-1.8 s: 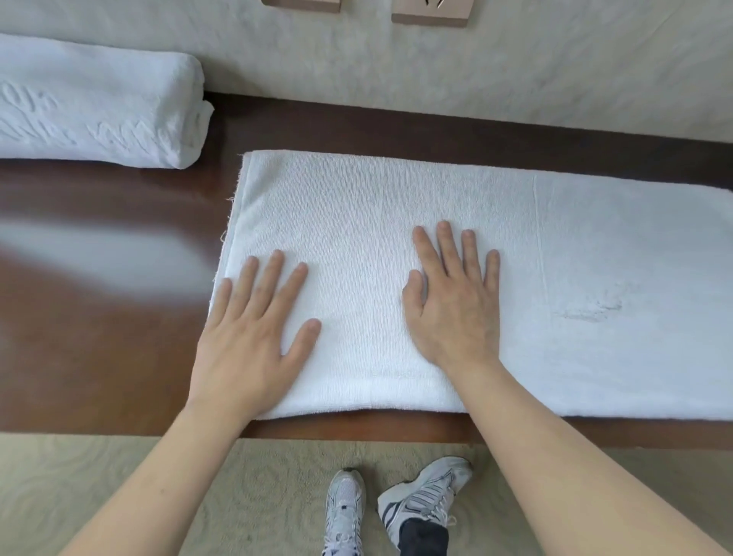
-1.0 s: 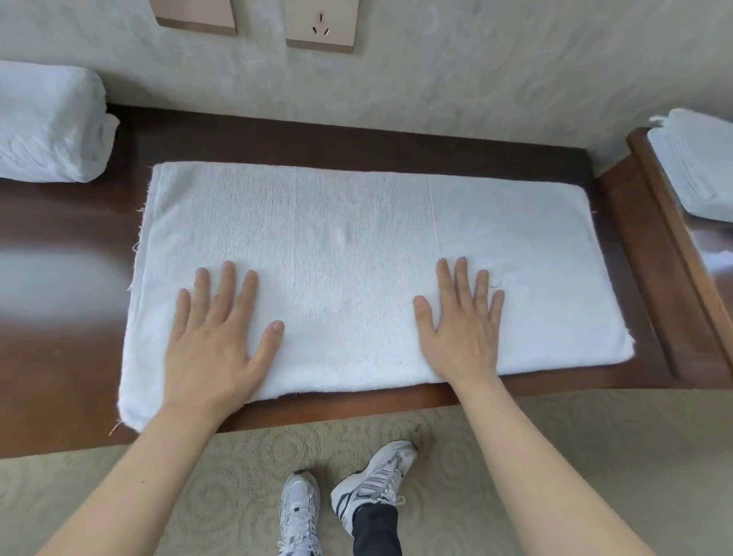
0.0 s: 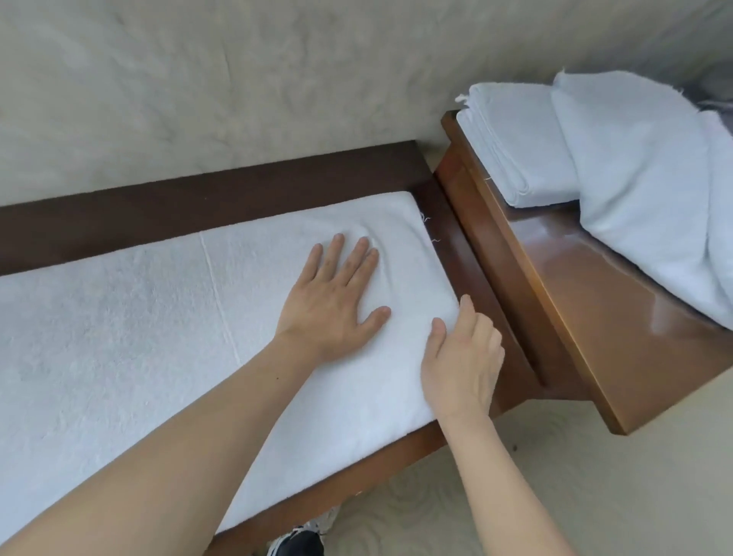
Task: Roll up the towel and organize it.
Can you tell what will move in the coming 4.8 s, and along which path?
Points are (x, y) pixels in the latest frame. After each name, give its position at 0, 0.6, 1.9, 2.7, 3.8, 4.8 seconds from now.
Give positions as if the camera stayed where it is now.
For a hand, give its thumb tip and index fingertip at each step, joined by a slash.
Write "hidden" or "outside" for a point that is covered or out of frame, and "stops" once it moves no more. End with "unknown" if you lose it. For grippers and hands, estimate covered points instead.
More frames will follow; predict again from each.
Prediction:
white towel: (149, 384) (196, 340) (45, 436) (33, 435) (38, 421) (27, 402)
left hand: (384, 301)/(371, 244) (440, 220)/(384, 192) outside outside outside outside
right hand: (440, 323)/(467, 302) (413, 311)/(422, 332) outside outside outside outside

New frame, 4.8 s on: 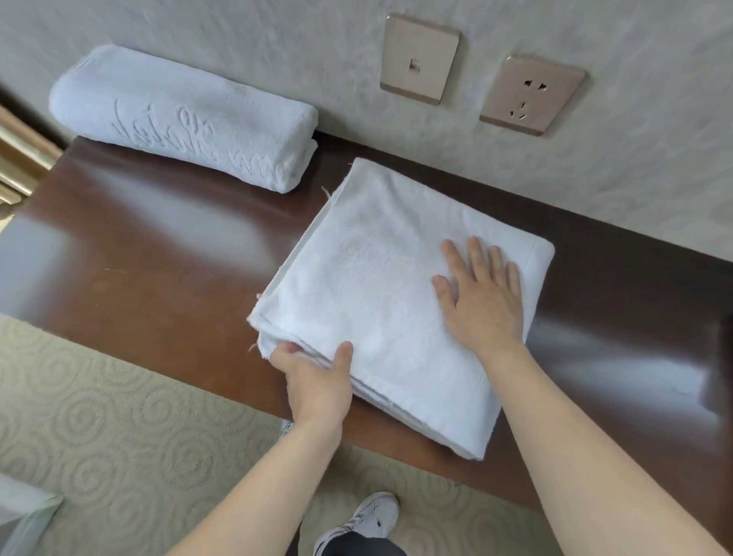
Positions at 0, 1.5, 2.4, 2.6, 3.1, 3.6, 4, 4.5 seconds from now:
white towel: (403, 298) (462, 289) (473, 287) (467, 269) (475, 242) (480, 230) (476, 230) (470, 232)
left hand: (343, 338)/(293, 337) (377, 356)/(339, 293) (414, 337)/(431, 326) (424, 315)/(426, 304) (459, 198)/(431, 188) (485, 215)/(474, 186) (482, 215)/(474, 186) (425, 187)/(394, 159)
right hand: (444, 276)/(454, 241) (430, 410)/(455, 353) (468, 416)/(472, 342) (533, 373)/(525, 346) (527, 235)/(540, 228) (521, 217)/(525, 209) (501, 228)/(515, 204) (545, 223)/(578, 219)

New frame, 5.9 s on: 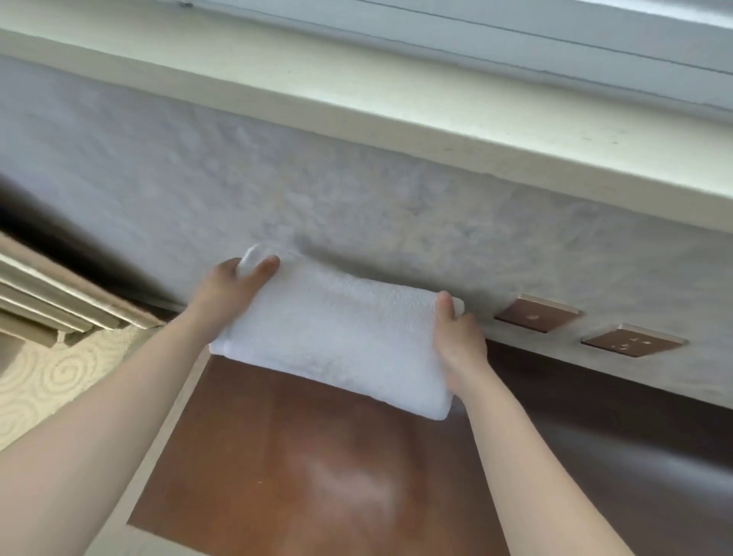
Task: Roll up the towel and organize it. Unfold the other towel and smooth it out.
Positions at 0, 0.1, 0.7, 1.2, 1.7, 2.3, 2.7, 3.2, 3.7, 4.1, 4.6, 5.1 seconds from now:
white towel: (338, 335) (324, 321) (332, 324) (343, 316) stops
left hand: (274, 255)/(258, 279) (262, 242)/(245, 260) (272, 275)/(248, 270) (329, 356)/(323, 291) (310, 337)/(327, 303) (313, 316)/(317, 278) (319, 307)/(327, 281) (287, 304)/(292, 279) (426, 508)/(430, 446) outside unknown
right hand: (450, 293)/(453, 313) (428, 278)/(430, 306) (418, 291)/(422, 321) (346, 322)/(357, 303) (351, 383)/(349, 308) (348, 336)/(369, 302) (343, 321)/(363, 293) (379, 326)/(398, 301) outside/(585, 538) unknown

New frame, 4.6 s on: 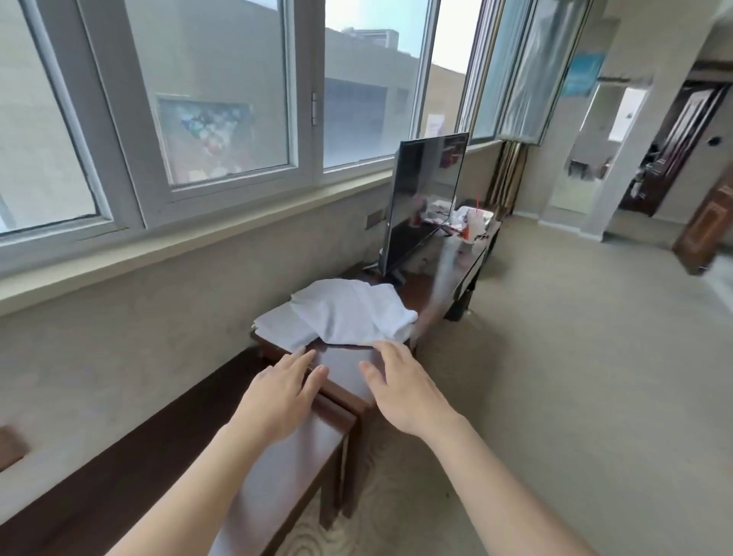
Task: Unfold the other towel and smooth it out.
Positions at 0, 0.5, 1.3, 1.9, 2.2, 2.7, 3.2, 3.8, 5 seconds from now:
white towel: (353, 310) (353, 310) (353, 310) (356, 315) (360, 303) (291, 313) (158, 453) (162, 534) (155, 543)
left hand: (322, 366)/(314, 347) (340, 326)/(335, 322) (342, 306)/(319, 293) (334, 303)/(329, 298) (336, 294)/(334, 288) (275, 303)/(276, 290) (52, 497)/(34, 471) outside (161, 492)/(125, 482)
right hand: (363, 359)/(374, 337) (387, 323)/(395, 315) (366, 292)/(376, 290) (363, 306)/(368, 295) (367, 289)/(368, 277) (278, 282)/(277, 258) (167, 371)/(158, 348) (164, 490)/(155, 473) (202, 439)/(198, 421)

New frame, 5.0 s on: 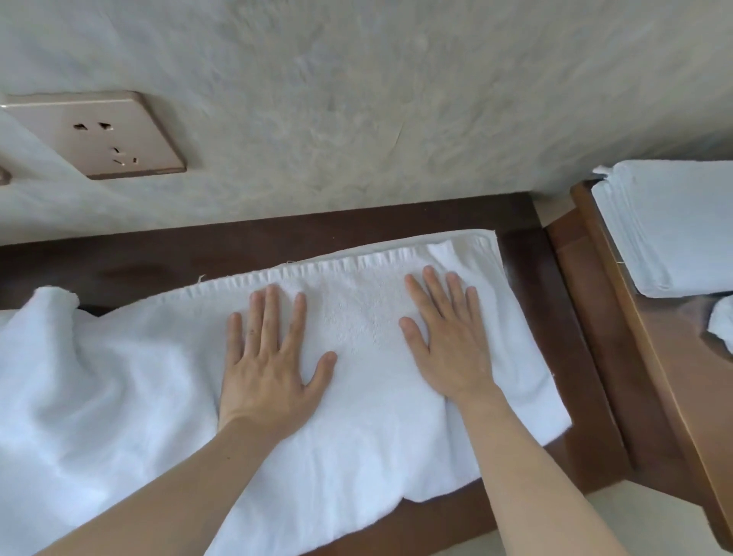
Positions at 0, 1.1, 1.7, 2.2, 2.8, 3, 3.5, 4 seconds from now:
white towel: (292, 395) (292, 395) (292, 395) (302, 371) (304, 389) stops
left hand: (327, 351)/(295, 295) (421, 331)/(407, 283) (427, 333)/(406, 284) stops
right hand: (409, 316)/(415, 275) (455, 286)/(469, 258) (455, 279)/(467, 242) (477, 289)/(472, 274) (451, 267)/(461, 235) (464, 266)/(476, 232) (499, 319)/(525, 290) (473, 373)/(496, 328)

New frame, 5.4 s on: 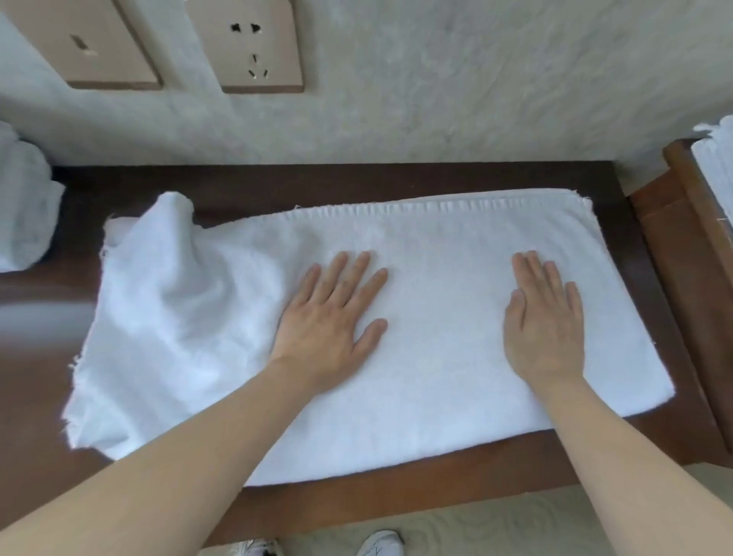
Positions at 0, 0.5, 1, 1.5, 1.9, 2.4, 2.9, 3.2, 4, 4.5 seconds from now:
left hand: (378, 315)/(377, 264) (283, 320)/(280, 270) (219, 299)/(208, 248) (236, 289)/(222, 237) (142, 263)/(92, 231) (146, 285)/(143, 271) (116, 240)/(120, 224) (136, 224)/(123, 197) (145, 217)/(122, 229) (141, 220)/(99, 220)
right hand: (522, 293)/(525, 258) (297, 297)/(318, 257) (287, 296)/(309, 256) (277, 301)/(304, 254) (282, 301)/(307, 255) (287, 301)/(307, 255) stops

